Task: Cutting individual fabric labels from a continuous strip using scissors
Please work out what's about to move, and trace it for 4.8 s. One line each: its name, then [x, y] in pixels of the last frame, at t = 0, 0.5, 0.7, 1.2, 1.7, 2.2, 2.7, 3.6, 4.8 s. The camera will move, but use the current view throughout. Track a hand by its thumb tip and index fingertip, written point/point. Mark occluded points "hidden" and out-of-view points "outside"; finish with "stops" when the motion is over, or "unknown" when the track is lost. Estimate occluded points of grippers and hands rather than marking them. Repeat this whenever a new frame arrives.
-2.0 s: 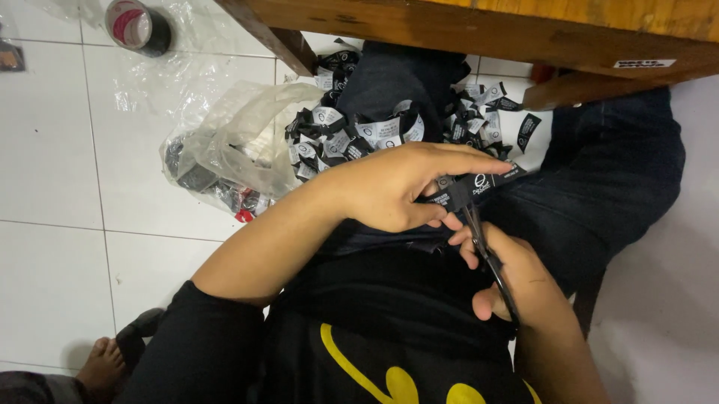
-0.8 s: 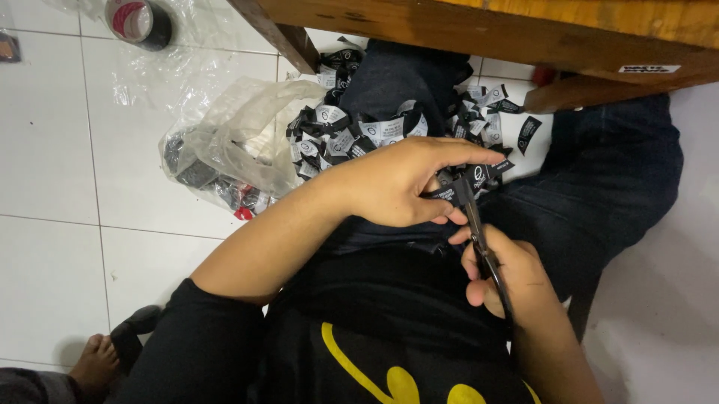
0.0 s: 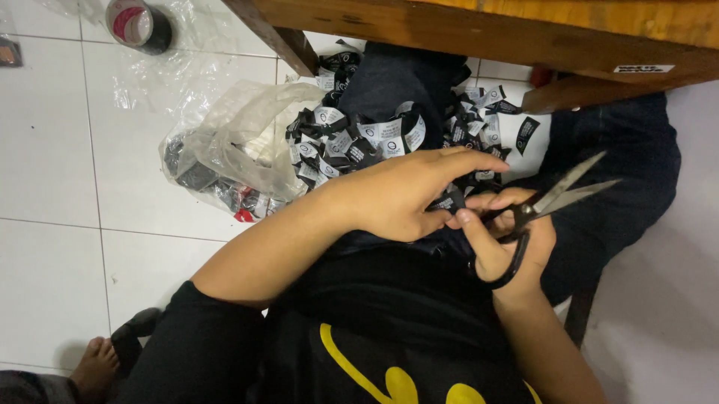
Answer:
black-handled metal scissors: [526, 213] [614, 186] [606, 184] [482, 240] [477, 237] [475, 234] [472, 233] [566, 189] [473, 241]
black-and-white fabric label strip: [449, 200] [477, 195] [470, 195] [455, 185] [452, 185] [448, 185] [442, 187] [466, 192] [453, 190]
left hand: [444, 222]/[502, 164] [433, 215]/[492, 196] [426, 212]/[490, 194] [427, 201]/[487, 175] [429, 203]/[489, 173] [431, 204]/[484, 172] [431, 206]/[484, 174] [431, 211]/[485, 179] [433, 213]/[490, 177]
right hand: [465, 218]/[496, 205] [550, 187]/[587, 174] [551, 186]/[576, 169] [483, 320]/[454, 239] [467, 310]/[449, 231] [466, 310]/[445, 216] [441, 279]/[449, 227] [507, 194]/[541, 175] [468, 314]/[446, 236]

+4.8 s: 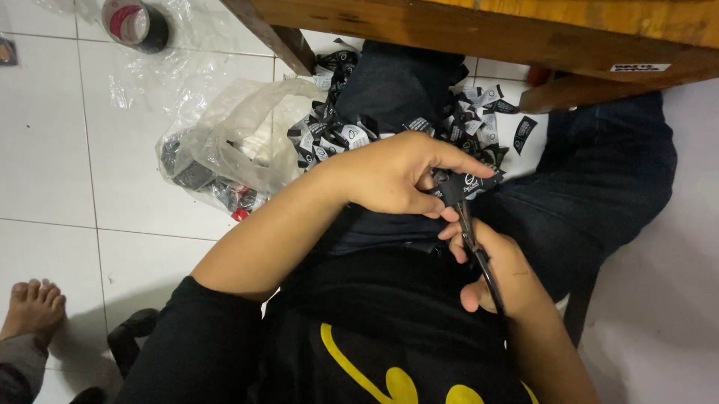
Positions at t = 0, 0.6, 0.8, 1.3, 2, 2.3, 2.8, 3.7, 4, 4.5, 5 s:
black-handled metal scissors: [471, 239] [469, 242] [467, 242] [514, 221] [561, 177] [597, 165] [482, 237] [466, 234] stops
black-and-white fabric label strip: [452, 187] [447, 188] [444, 187] [446, 185] [465, 182] [471, 181] [452, 172] [446, 177] [445, 177] [446, 180] [447, 183]
left hand: [432, 210]/[488, 175] [430, 213]/[483, 178] [430, 214]/[483, 179] [439, 200]/[488, 163] [440, 202]/[486, 172] [434, 203]/[482, 184] [437, 187]/[482, 160] [437, 195]/[480, 165] [435, 194]/[477, 167] [437, 198]/[478, 169] [444, 198]/[483, 167]
right hand: [465, 311]/[444, 234] [461, 307]/[442, 239] [439, 284]/[441, 239] [471, 261]/[485, 210] [496, 183]/[534, 168] [525, 172]/[567, 153] [476, 314]/[454, 238] [455, 294]/[443, 230] [457, 291]/[444, 232] [471, 301]/[445, 234] [472, 304]/[446, 236]

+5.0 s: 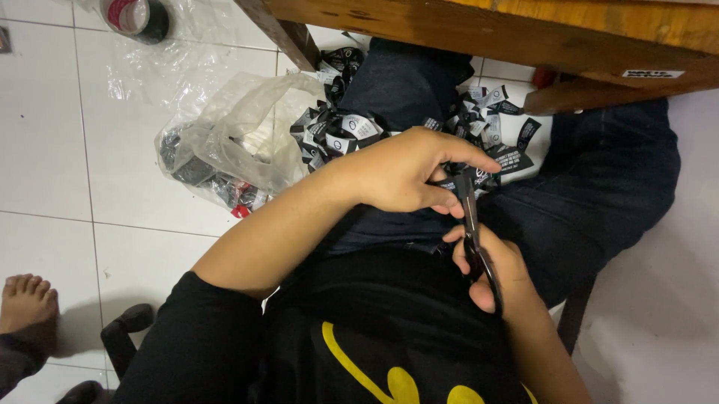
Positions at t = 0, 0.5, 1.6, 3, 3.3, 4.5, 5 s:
black-handled metal scissors: [473, 237] [473, 238] [533, 201] [483, 235] [482, 233] [484, 235] [521, 206]
left hand: [449, 198]/[490, 167] [448, 197]/[488, 167] [455, 208]/[499, 171] [430, 199]/[491, 173] [433, 201]/[491, 171] [430, 205]/[492, 172] [436, 207]/[493, 181]
right hand: [475, 304]/[448, 235] [465, 294]/[449, 236] [470, 201]/[505, 194] [479, 312]/[456, 238] [475, 308]/[456, 234] [465, 294]/[458, 233] [465, 209]/[492, 196]

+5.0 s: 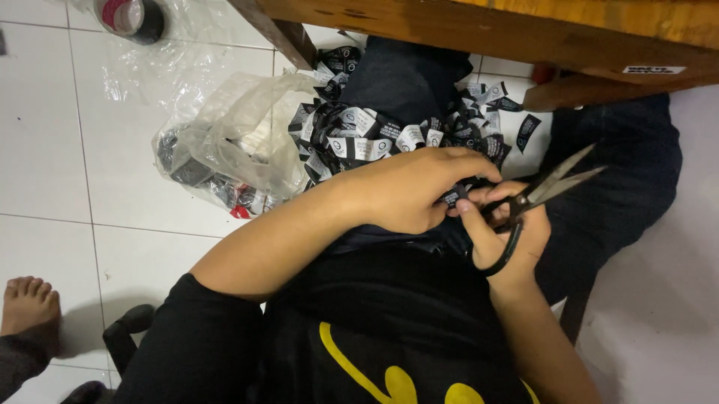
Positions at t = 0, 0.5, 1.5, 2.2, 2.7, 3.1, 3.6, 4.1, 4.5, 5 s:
black-handled metal scissors: [520, 204] [606, 185] [480, 239] [475, 237] [473, 236] [516, 229] [534, 202] [576, 190] [552, 204] [582, 188]
black-and-white fabric label strip: [453, 196] [477, 193] [456, 183] [450, 184] [446, 186] [442, 192] [457, 196] [458, 190] [465, 188] [483, 180]
left hand: [434, 208]/[492, 181] [442, 220]/[499, 196] [435, 200]/[490, 179] [431, 204]/[488, 184] [432, 209]/[489, 184] [418, 208]/[490, 179] [443, 215]/[501, 175] [428, 207]/[488, 187] [425, 202]/[511, 175] [442, 195]/[486, 162]
right hand: [464, 208]/[491, 195] [535, 183]/[577, 172] [472, 311]/[455, 242] [474, 304]/[450, 239] [445, 287]/[450, 237] [466, 265]/[488, 214] [472, 209]/[506, 193] [519, 216]/[544, 184] [492, 211]/[528, 197] [523, 186]/[559, 182]

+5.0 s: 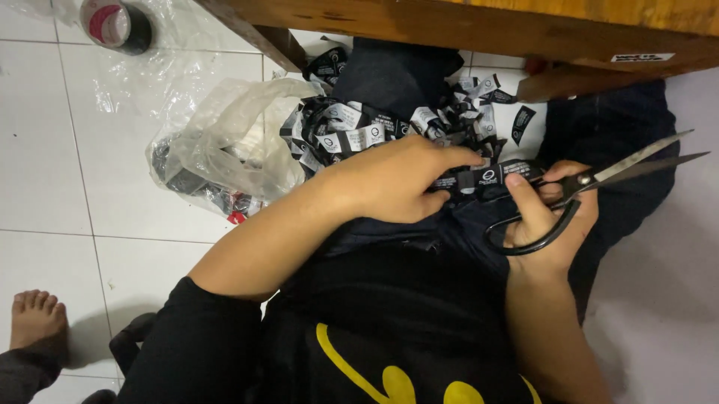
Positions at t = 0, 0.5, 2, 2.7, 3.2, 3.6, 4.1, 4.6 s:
black-handled metal scissors: [577, 183] [590, 180] [475, 240] [474, 239] [477, 237] [528, 234] [614, 203] [629, 189]
black-and-white fabric label strip: [476, 178] [480, 187] [450, 188] [444, 193] [442, 195] [444, 198] [472, 186] [487, 190]
left hand: [435, 195]/[477, 161] [440, 200]/[488, 194] [431, 205]/[477, 184] [430, 210]/[480, 189] [432, 209]/[488, 183] [431, 208]/[507, 160] [431, 214]/[493, 176] [437, 213]/[478, 207]
right hand: [518, 182]/[554, 178] [524, 183]/[559, 172] [475, 312]/[448, 234] [468, 298]/[449, 240] [463, 305]/[450, 236] [474, 234]/[502, 217] [547, 189]/[592, 184] [554, 184]/[597, 170]

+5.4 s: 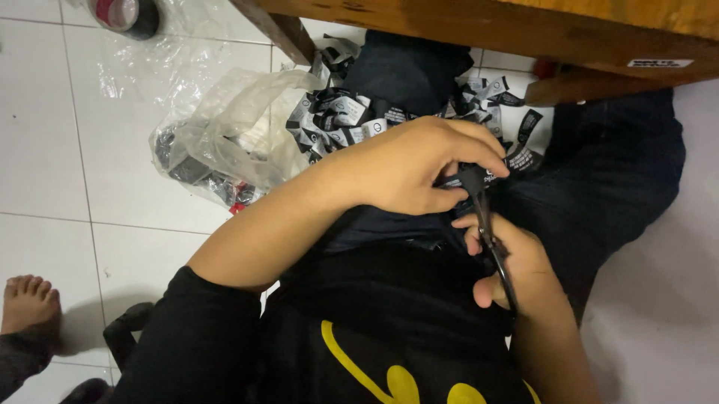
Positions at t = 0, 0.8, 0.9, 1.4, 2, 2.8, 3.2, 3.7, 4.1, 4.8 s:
black-handled metal scissors: [488, 233] [484, 233] [484, 233] [484, 235] [483, 234] [592, 208] [594, 204] [486, 229] [478, 232] [470, 231]
black-and-white fabric label strip: [466, 180] [460, 181] [460, 181] [456, 185] [451, 185] [477, 190] [467, 188] [462, 169] [459, 177] [450, 178]
left hand: [452, 194]/[499, 176] [450, 198]/[494, 174] [451, 200]/[494, 173] [448, 201]/[494, 175] [445, 201]/[496, 170] [449, 207]/[500, 181] [428, 199]/[497, 184] [430, 182]/[511, 143] [431, 192]/[506, 153] [422, 186]/[497, 155]
right hand: [466, 311]/[461, 229] [477, 298]/[454, 226] [484, 301]/[454, 227] [480, 299]/[455, 231] [464, 282]/[456, 229] [534, 197]/[572, 190] [545, 211]/[569, 185] [453, 298]/[464, 229] [455, 293]/[451, 227] [462, 283]/[442, 215]

